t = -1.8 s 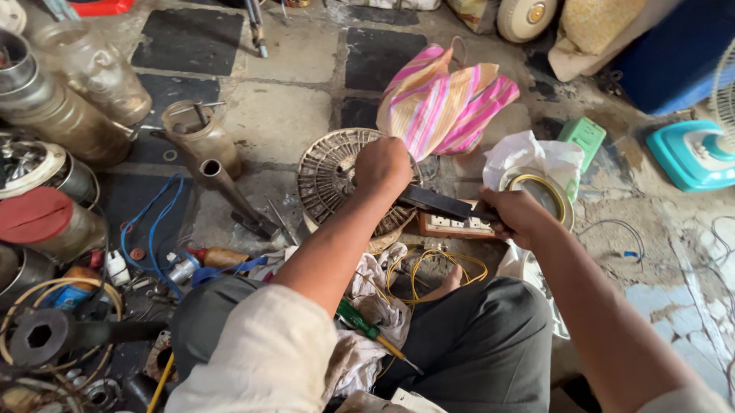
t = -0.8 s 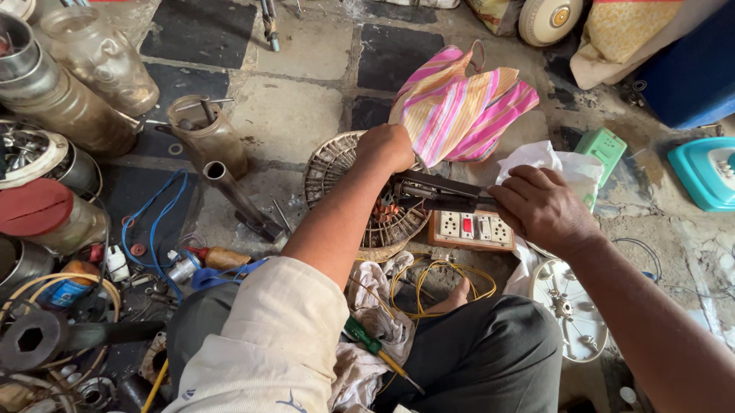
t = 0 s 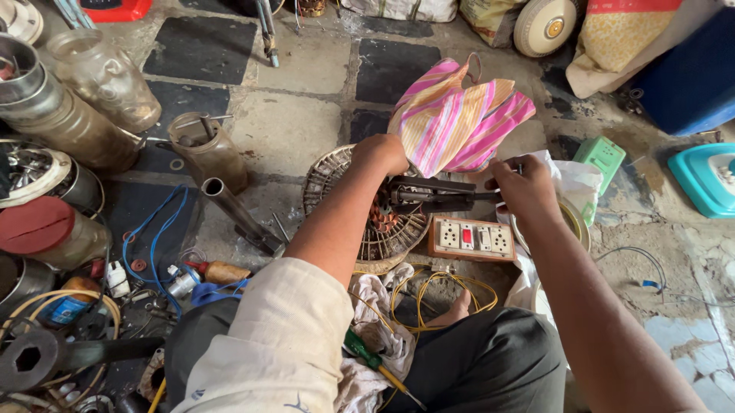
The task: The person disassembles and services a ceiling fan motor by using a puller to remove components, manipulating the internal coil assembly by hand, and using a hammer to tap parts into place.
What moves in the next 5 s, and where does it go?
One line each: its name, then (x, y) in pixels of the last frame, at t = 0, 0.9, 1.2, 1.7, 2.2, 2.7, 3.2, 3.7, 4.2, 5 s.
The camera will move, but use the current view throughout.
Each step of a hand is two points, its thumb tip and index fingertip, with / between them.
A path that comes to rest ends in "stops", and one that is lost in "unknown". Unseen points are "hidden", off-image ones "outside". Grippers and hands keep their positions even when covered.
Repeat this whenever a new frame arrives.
black metal bearing puller with T-handle: (442, 196) (442, 187) (448, 191) (418, 195) (390, 176) (370, 173) (385, 173) (373, 175) (378, 171) (382, 169)
fan stator with copper coils and shaft: (384, 208) hidden hidden (365, 217) (349, 200) (347, 200) (353, 198) stops
left hand: (395, 165)/(390, 158) (405, 156)/(400, 152) (405, 156)/(399, 153) (389, 162)/(376, 150) (391, 189)/(368, 169) (387, 196)/(370, 171) (390, 196)/(372, 167) (391, 197)/(378, 168) (390, 196)/(376, 166) (392, 191)/(375, 163)
right hand: (494, 162)/(498, 171) (484, 168)/(493, 173) (493, 158)/(501, 172) (468, 140)/(465, 154) (388, 115)/(419, 128) (350, 154)/(368, 124) (385, 125)/(385, 113) (370, 158)/(346, 138) (383, 114)/(370, 94) (387, 137)/(405, 130)

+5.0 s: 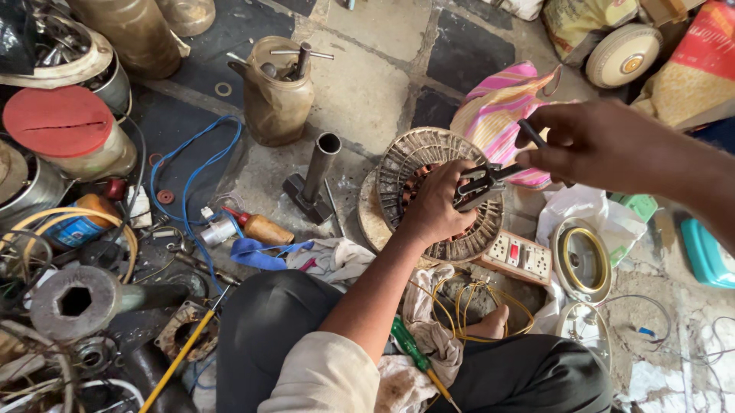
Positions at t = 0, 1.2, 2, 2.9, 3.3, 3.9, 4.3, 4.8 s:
right hand: (525, 154)/(535, 150) (524, 174)/(487, 145) (554, 165)/(513, 132) (506, 160)/(484, 138) (514, 152)/(522, 143) (522, 177)/(502, 142) (505, 185)/(514, 172) (506, 182)/(517, 179)

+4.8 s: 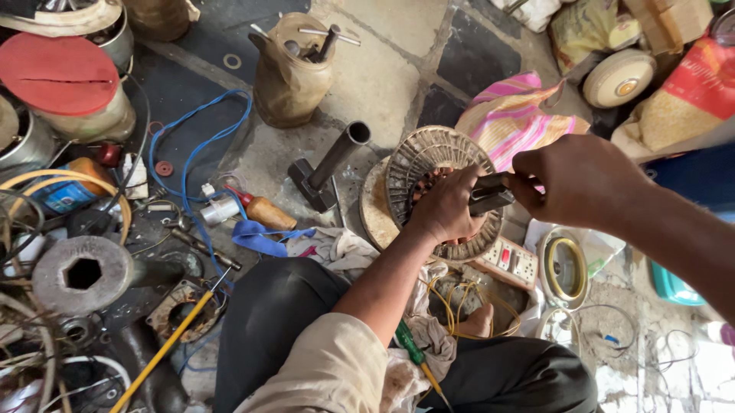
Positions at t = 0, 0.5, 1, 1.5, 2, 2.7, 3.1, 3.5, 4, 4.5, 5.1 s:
black metal bearing puller with T-handle: (491, 190) (523, 214) (506, 225) (510, 194) (515, 194) (504, 213) (498, 201) (499, 211) (505, 217) (511, 228) (520, 253)
fan stator with copper coils and shaft: (436, 197) (453, 189) (434, 188) (458, 225) (451, 210) (449, 204) (432, 179) (427, 179) (431, 176) (442, 181) (449, 188)
left hand: (487, 207)/(484, 176) (494, 219)/(510, 187) (485, 212)/(488, 192) (489, 226)/(514, 185) (510, 218)/(490, 178) (513, 225)/(502, 181) (501, 206)/(503, 179) (497, 210)/(497, 189) (494, 207)/(497, 187) (502, 223)/(507, 200) (493, 222)/(511, 221)
right hand: (519, 190)/(528, 189) (566, 249)/(552, 218) (538, 242)/(547, 236) (536, 182)/(553, 174) (527, 174)/(544, 177) (525, 225)/(518, 201) (556, 205)/(514, 166) (529, 223)/(526, 196) (542, 205)/(549, 226) (535, 247)/(546, 240) (536, 269)/(545, 274)

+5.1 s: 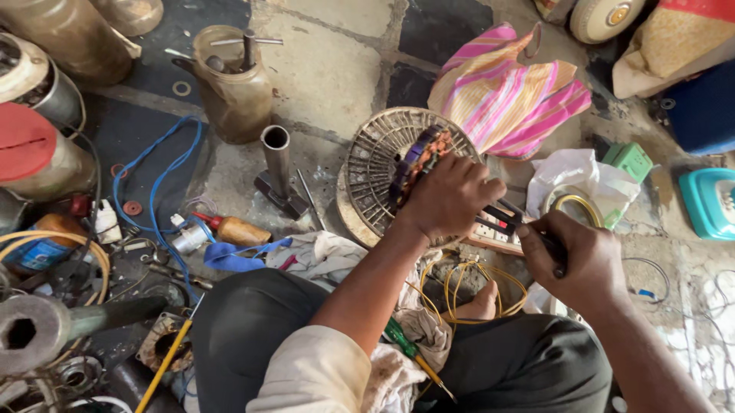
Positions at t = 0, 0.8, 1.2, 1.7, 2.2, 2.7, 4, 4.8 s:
black metal bearing puller with T-handle: (508, 219) (470, 200) (491, 215) (472, 205) (451, 197) (427, 140) (428, 132) (432, 136)
fan stator with copper coils and shaft: (421, 168) (414, 166) (419, 159) (405, 159) (390, 147) (376, 156) (372, 147) (379, 155)
left hand: (475, 192)/(494, 187) (399, 147)/(420, 95) (445, 207)/(479, 154) (436, 195)/(442, 171) (420, 192)/(432, 165) (420, 159)/(412, 129) (410, 152)/(412, 124) (410, 152)/(413, 124)
right hand: (523, 235)/(536, 237) (517, 229)/(519, 222) (529, 238)/(540, 215) (560, 214)/(554, 214) (490, 283)/(484, 248) (473, 137)/(475, 119) (496, 98)/(509, 73) (501, 118)/(497, 100)

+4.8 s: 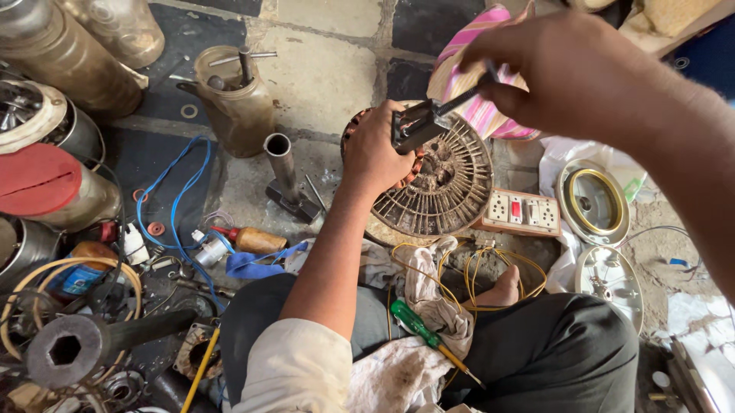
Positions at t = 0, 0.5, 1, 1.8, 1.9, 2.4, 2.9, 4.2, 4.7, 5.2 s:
black metal bearing puller with T-handle: (427, 120) (443, 154) (472, 157) (458, 148) stops
fan stator with copper coils and shaft: (379, 147) (367, 148) (388, 154) (502, 179) (528, 183) (596, 215) (627, 232) (581, 235) (518, 219) (548, 215)
left hand: (409, 140)/(408, 112) (405, 162)/(415, 122) (407, 142)/(387, 130) (539, 95)/(509, 113) (598, 112)/(555, 116) (688, 265)/(611, 210) (715, 300)/(657, 220) (608, 244)/(598, 207) (529, 159)/(534, 160) (547, 248)/(510, 194)
right hand: (487, 91)/(481, 74) (451, 182)/(450, 126) (472, 189)/(489, 168) (585, 192)/(475, 152) (594, 189)/(486, 151) (619, 182)/(547, 156) (632, 188)/(575, 169) (642, 201)/(538, 170) (617, 209)/(522, 174) (603, 251)/(521, 188)

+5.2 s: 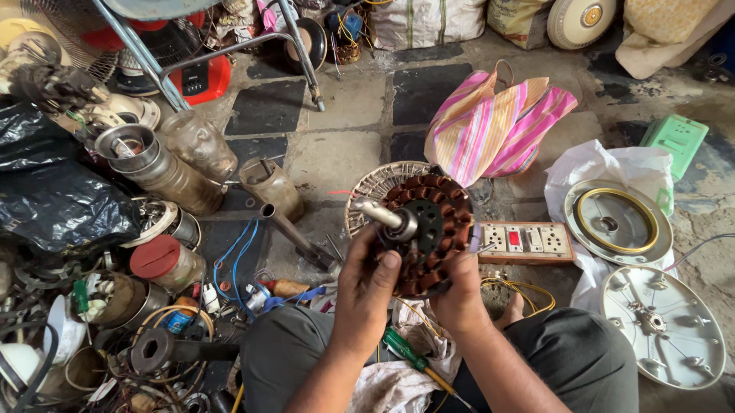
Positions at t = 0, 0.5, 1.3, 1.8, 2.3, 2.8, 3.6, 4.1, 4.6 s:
fan stator with copper coils and shaft: (423, 232) (409, 250) (382, 223) (380, 232) (380, 236) (360, 264) (379, 241) (307, 200) (287, 237)
hammer with steel pipe handle: (296, 237) (296, 237) (296, 237) (296, 237) (296, 237) (296, 237) (296, 237) (216, 243) (225, 248)
left hand: (390, 255)/(387, 220) (358, 262)/(376, 224) (351, 215)/(366, 214) (334, 218)/(346, 221) (355, 236)/(348, 221) (375, 319)/(345, 239) (290, 231)/(260, 225) (223, 229)/(215, 231) (263, 259)/(253, 263)
right hand: (468, 256)/(429, 214) (390, 335)/(458, 193) (421, 207)/(397, 198) (422, 214)/(402, 216) (422, 219)/(398, 218) (390, 262)/(381, 230) (387, 256)/(380, 221) (291, 232)/(323, 171) (295, 268)/(287, 207)

